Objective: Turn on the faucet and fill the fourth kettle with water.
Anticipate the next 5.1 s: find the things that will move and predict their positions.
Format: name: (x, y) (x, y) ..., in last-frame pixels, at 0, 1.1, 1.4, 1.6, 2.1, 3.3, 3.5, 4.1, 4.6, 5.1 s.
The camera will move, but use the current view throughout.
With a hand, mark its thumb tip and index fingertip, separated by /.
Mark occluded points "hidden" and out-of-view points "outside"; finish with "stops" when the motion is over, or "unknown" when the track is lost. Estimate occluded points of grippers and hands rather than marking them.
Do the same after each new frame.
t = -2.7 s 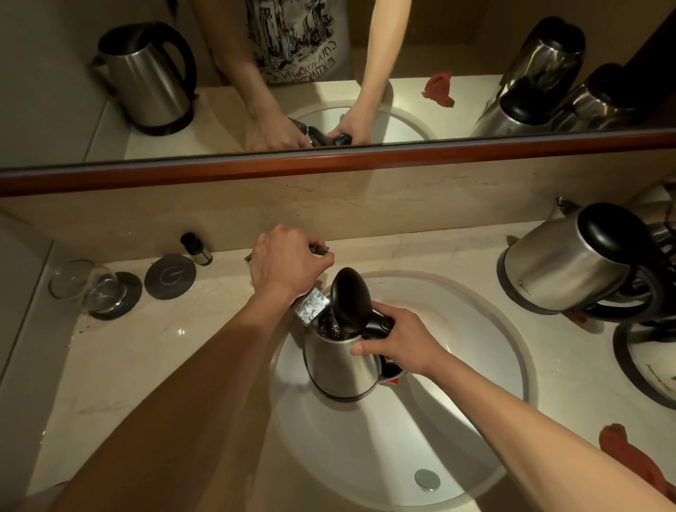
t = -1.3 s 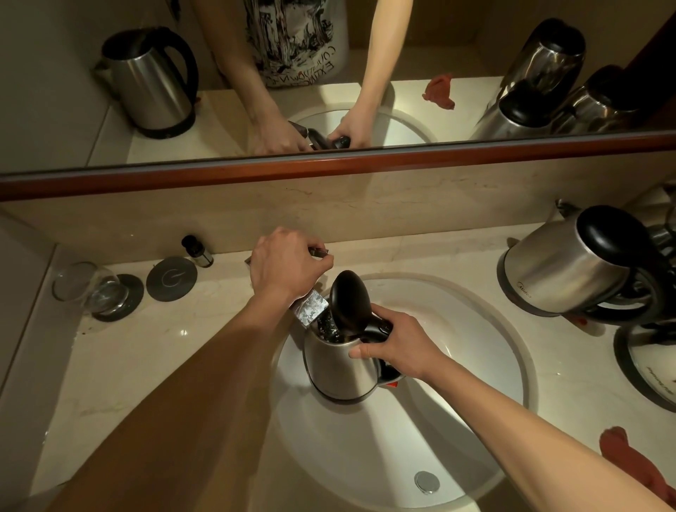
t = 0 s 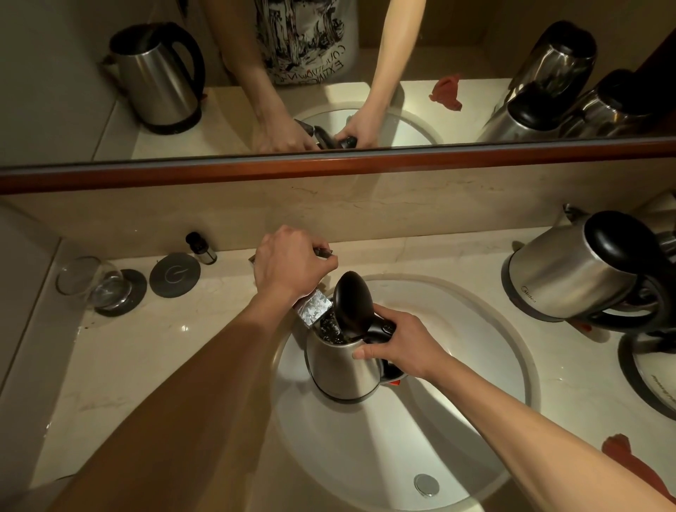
chrome faucet handle: (290, 255) (291, 255) (290, 255) (291, 255) (290, 254) (290, 253) (289, 253) (289, 254) (289, 255) (279, 263)
left hand: (333, 249)/(326, 244) (332, 250)/(326, 246) (332, 250)/(326, 245) (331, 250)/(325, 245) (331, 249)/(326, 245) (333, 247)/(325, 247) (334, 246)/(329, 245) (331, 248)/(329, 246) (338, 249)/(329, 254) (343, 265)/(339, 246)
right hand: (353, 356)/(355, 307) (352, 354)/(357, 315) (350, 356)/(353, 311) (351, 355)/(355, 309) (347, 359)/(356, 323) (347, 352)/(361, 338) (343, 358)/(357, 333) (344, 363)/(359, 318) (345, 362)/(360, 311) (364, 358)/(375, 321)

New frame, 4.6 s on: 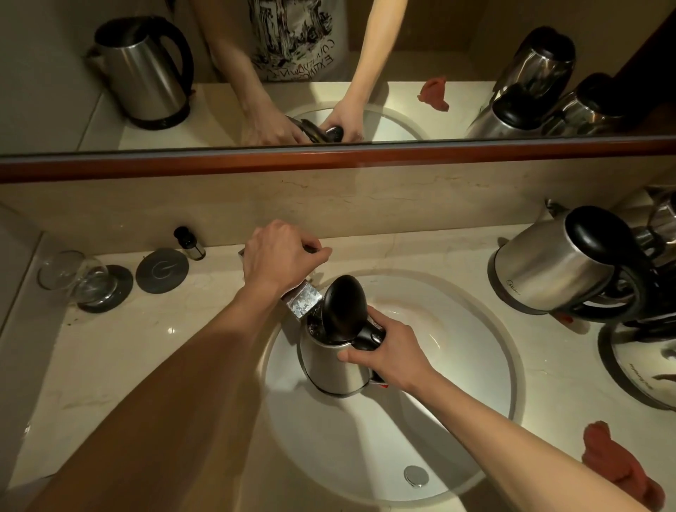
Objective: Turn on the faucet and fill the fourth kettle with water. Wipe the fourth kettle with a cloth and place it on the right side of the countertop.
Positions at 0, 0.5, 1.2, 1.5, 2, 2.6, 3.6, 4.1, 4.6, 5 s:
brushed steel kettle with black lid: (336, 350) (346, 351) (510, 349) (665, 403) outside outside outside outside outside outside
red cloth: (619, 466) (619, 466) (619, 466) (619, 466) (619, 466) (619, 466) (611, 467) (607, 468) (614, 421) (619, 414)
chrome faucet handle: (279, 250) (268, 257) (253, 272) stops
left hand: (328, 243)/(319, 248) (333, 258)/(329, 240) (540, 290)/(537, 226) outside outside outside outside outside/(652, 483) (643, 445)/(649, 415) (641, 424)/(653, 398)
right hand: (335, 355)/(350, 305) (354, 351)/(365, 314) (508, 354)/(542, 289) (659, 403)/outside outside outside outside outside outside outside

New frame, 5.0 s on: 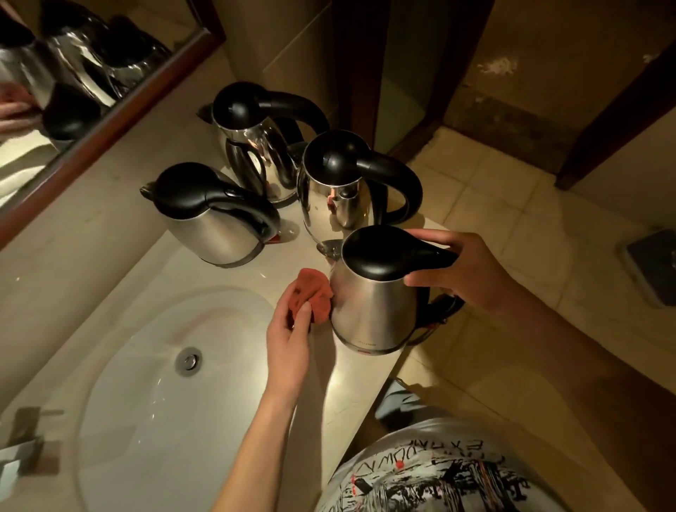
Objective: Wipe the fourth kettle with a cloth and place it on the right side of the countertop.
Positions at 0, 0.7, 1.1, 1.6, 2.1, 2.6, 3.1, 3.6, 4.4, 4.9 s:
brushed steel kettle with black lid: (378, 290) (378, 285) (359, 282) (351, 275) (366, 288) (365, 289) (361, 289) (362, 289) (359, 289) (321, 272)
red cloth: (312, 295) (345, 294) (338, 303) (345, 315) (350, 309) (344, 295) (319, 309) (319, 306) (347, 350) (335, 341)
left hand: (303, 303)/(301, 276) (342, 310)/(327, 274) (345, 320)/(323, 282) (372, 337)/(354, 299) (379, 325)/(336, 280) (349, 307)/(336, 268) (305, 291)/(332, 281) (315, 289)/(321, 276) (369, 333)/(324, 271) (345, 317)/(298, 257)
right hand: (407, 279)/(399, 235) (409, 268)/(400, 229) (368, 265)/(371, 227) (362, 254)/(369, 213) (382, 293)/(380, 239) (380, 310)/(381, 244) (393, 308)/(383, 249) (387, 311)/(381, 248) (384, 319)/(378, 247) (345, 296)/(341, 229)

